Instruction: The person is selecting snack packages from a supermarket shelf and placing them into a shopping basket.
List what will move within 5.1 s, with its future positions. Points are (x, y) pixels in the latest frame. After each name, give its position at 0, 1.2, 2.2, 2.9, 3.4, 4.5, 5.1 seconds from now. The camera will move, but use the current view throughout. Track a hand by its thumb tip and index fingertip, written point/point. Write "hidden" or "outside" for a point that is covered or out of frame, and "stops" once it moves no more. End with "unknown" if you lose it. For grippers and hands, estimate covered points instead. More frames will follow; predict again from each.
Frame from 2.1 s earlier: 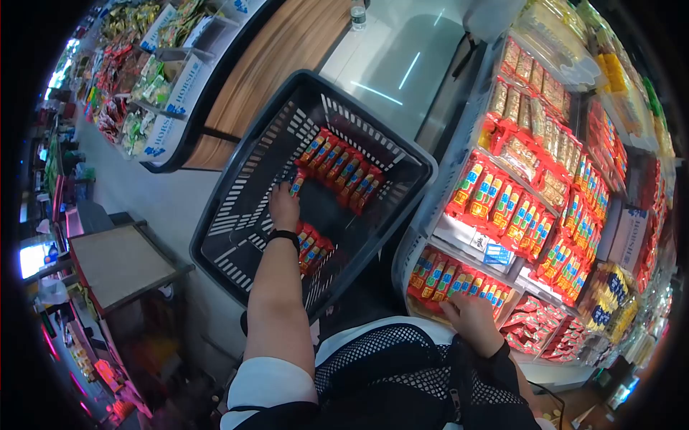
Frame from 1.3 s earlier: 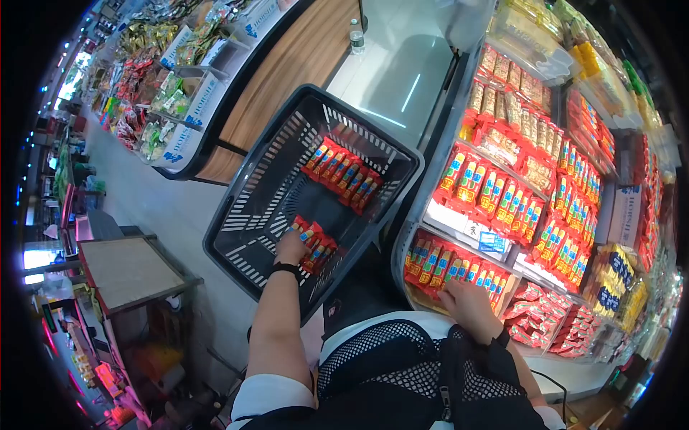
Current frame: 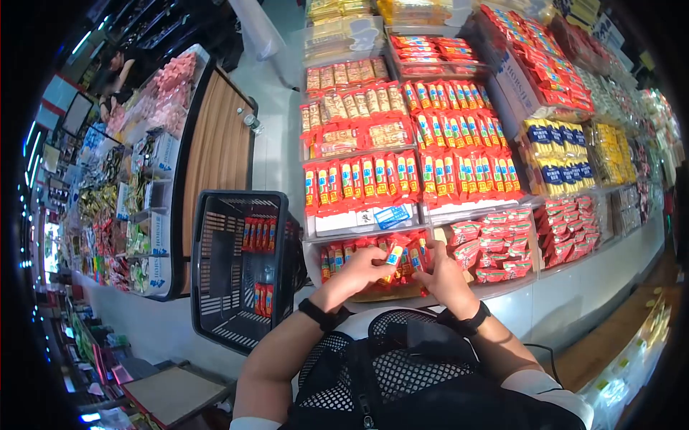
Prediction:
red snack pack: (393, 259) (411, 254) stops
red snack pack: (417, 261) (425, 248) stops
bunch of red snack packs: hidden hidden hidden (244, 295) (266, 294) (351, 259) (383, 256)
left hand: (394, 271)/(391, 265) (408, 254)/(401, 249) (408, 254)/(402, 249) (238, 264)/(237, 262) (266, 302)/(256, 295) (360, 267)/(360, 256) (394, 263)/(379, 246)
right hand: (415, 275)/(431, 243) (429, 274)/(428, 265) (429, 278)/(430, 273) (429, 259)/(442, 265) (430, 257)/(441, 264) (395, 281)/(404, 267) (402, 279)/(405, 276)

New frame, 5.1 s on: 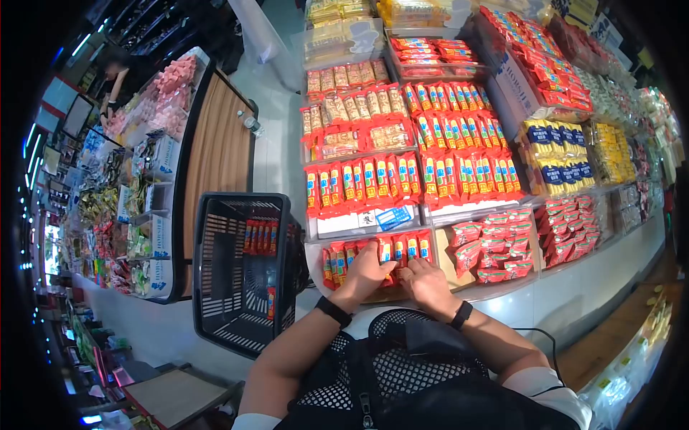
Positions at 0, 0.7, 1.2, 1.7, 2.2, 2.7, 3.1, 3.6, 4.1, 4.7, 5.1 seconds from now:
left hand: (396, 264)/(381, 247) (388, 262)/(381, 255) (391, 257)/(383, 249) (359, 259)/(357, 254) (370, 272)/(368, 261) (389, 269)/(391, 259) (393, 270)/(397, 259) (396, 270)/(400, 261) (380, 152)/(381, 141) (252, 123)/(257, 112) (201, 212)/(207, 205)
right hand: (404, 280)/(407, 277) (408, 283)/(412, 276) (408, 284)/(412, 275) (430, 264)/(441, 267) (394, 290)/(392, 278) (406, 282)/(406, 278) (410, 283)/(410, 279) (405, 282)/(403, 276) (353, 283)/(353, 270) (299, 301)/(283, 291) (351, 290)/(346, 281)

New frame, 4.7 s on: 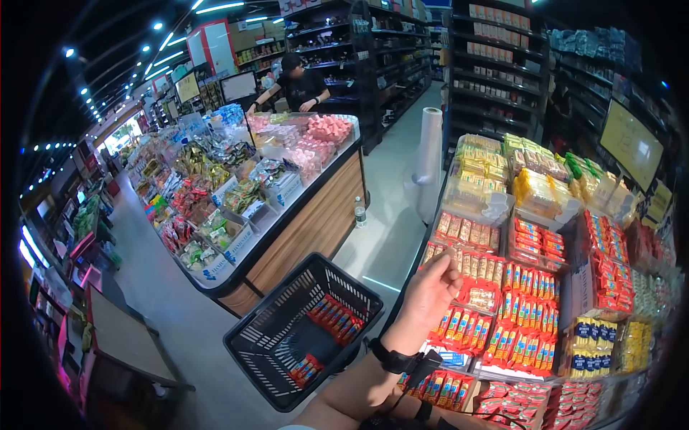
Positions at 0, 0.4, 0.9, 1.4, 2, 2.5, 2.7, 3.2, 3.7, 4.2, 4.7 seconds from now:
red snack pack: (300, 370) (304, 366) (307, 362) (314, 368) (338, 338) (440, 365) (443, 364) (429, 360) (421, 385) stops
red snack pack: (309, 373) (313, 372) (316, 372) (319, 371) (348, 347) (449, 355) (450, 356) (458, 362) (440, 390) (434, 385) (434, 384)
left hand: (442, 261)/(448, 255) (333, 276)/(338, 274) (322, 372)/(304, 357) (320, 380)/(308, 369) (343, 320)/(349, 326) (432, 358)/(444, 343) (431, 357)/(439, 342) (418, 349)/(426, 346) (422, 380)/(422, 375) (419, 374)/(415, 368) (419, 376)/(416, 369)
right hand: (362, 383)/(354, 370) (400, 395)/(399, 387) (399, 377)/(399, 374) (399, 382)/(401, 380) (395, 380)/(402, 363) (433, 367)/(441, 353) (434, 367)/(437, 355) (451, 371)/(452, 362) (436, 405)/(443, 392) (425, 394)/(434, 386) (429, 397)/(432, 389)

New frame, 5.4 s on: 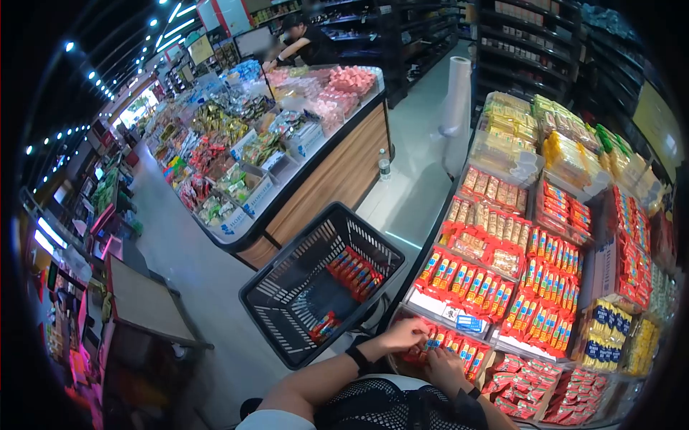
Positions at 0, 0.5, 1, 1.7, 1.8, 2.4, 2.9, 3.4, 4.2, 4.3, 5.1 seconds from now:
red snack pack: (321, 326) (321, 326) (329, 319) (313, 297) (307, 289) (420, 315) (443, 326) (422, 338) (417, 338) (418, 337) (419, 331)
red snack pack: (328, 330) (328, 330) (328, 330) (319, 306) (316, 296) (436, 329) (454, 332) (455, 354) (433, 338) stops
left hand: (426, 337)/(428, 333) (324, 287)/(320, 282) (330, 329)/(322, 313) (321, 301)/(315, 295) (317, 291)/(312, 285) (435, 323)/(438, 312) (439, 334)/(446, 322) (420, 342)/(417, 326) (418, 341)/(412, 327) (419, 340)/(413, 326) (419, 337)/(415, 322)
right hand: (424, 368)/(429, 359) (435, 349)/(440, 346) (423, 338)/(426, 333) (421, 347)/(424, 342) (420, 346)/(423, 342) (428, 344)/(444, 324) (444, 346)/(460, 327) (449, 363)/(459, 347) (428, 346)/(436, 339) (425, 356)/(435, 342) (428, 352)/(425, 341)

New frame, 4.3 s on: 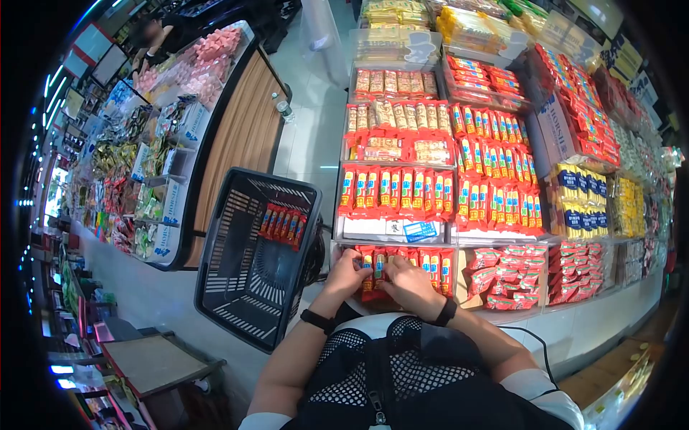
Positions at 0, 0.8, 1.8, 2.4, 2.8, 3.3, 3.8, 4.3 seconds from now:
red snack pack: hidden hidden hidden (298, 295) (291, 273) (336, 237) (387, 249) (390, 254)
left hand: (371, 271)/(359, 258) (370, 268)/(358, 254) (297, 237)/(297, 234) (294, 300)/(290, 292) (289, 280)/(283, 277) (325, 252)/(330, 240) (362, 255)/(367, 233) (369, 261)/(371, 243)
right hand: (383, 287)/(387, 268) (384, 282)/(376, 271) (374, 265)/(373, 258) (366, 267)/(364, 260) (369, 272)/(368, 266) (371, 273)/(369, 240) (402, 274)/(409, 257) (410, 263)/(416, 243)

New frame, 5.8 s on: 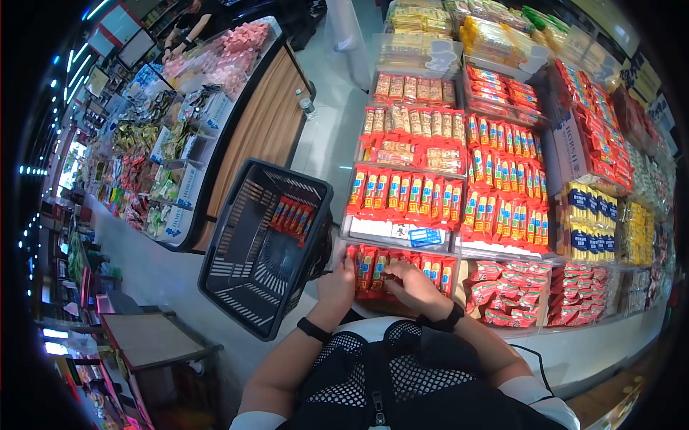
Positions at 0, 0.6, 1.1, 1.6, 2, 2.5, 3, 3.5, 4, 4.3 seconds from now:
red snack pack: hidden hidden hidden hidden hidden (308, 225) (308, 225) (312, 230) (283, 231) (305, 226)
left hand: (347, 273)/(347, 268) (357, 277)/(356, 277) (357, 290)/(359, 289) (353, 286)/(353, 286) (354, 283)/(357, 277) (293, 229)/(289, 224) (313, 237)/(309, 235) (315, 236)/(316, 234) (275, 237)/(278, 237) (318, 252)/(321, 245)
right hand: (389, 281)/(386, 274) (392, 281)/(389, 275) (395, 281)/(394, 276) (387, 286)/(386, 281) (371, 293)/(369, 289) (361, 296)/(362, 293) (355, 274)/(357, 272) (355, 271)/(358, 268) (351, 274)/(353, 270) (333, 250)/(332, 244)

